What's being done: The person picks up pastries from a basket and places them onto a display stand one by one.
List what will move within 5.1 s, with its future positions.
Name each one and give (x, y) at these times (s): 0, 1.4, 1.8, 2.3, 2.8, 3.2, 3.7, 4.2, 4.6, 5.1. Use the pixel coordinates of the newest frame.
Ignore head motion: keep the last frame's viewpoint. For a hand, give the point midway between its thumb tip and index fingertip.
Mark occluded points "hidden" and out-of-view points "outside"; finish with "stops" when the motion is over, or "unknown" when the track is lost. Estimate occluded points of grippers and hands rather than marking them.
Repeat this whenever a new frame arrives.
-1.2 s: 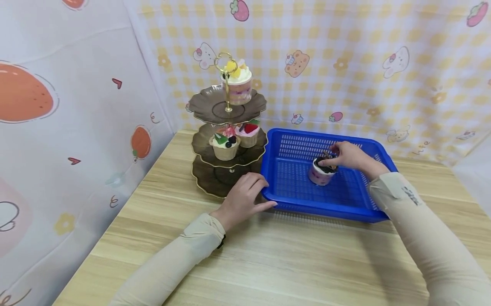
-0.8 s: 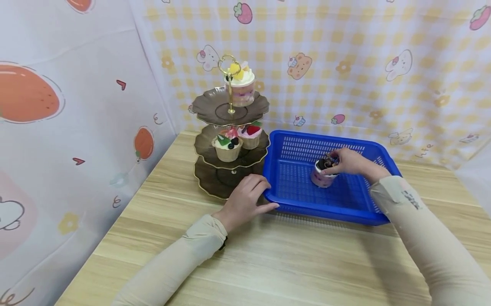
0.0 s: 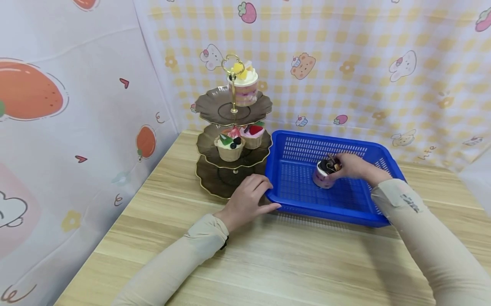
chocolate-topped pink dessert cup: (327, 173) (324, 175) (324, 175) (324, 171) (323, 164) (322, 158) (317, 148) (312, 134) (312, 121) (313, 112)
right hand: (329, 173) (329, 174) (329, 173) (328, 170) (327, 164) (327, 156) (322, 146) (318, 130) (314, 116) (316, 105)

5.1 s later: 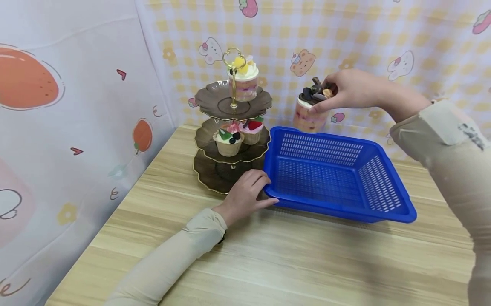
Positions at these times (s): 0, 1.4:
chocolate-topped pink dessert cup: (313, 109) (284, 93)
right hand: (316, 102) (290, 84)

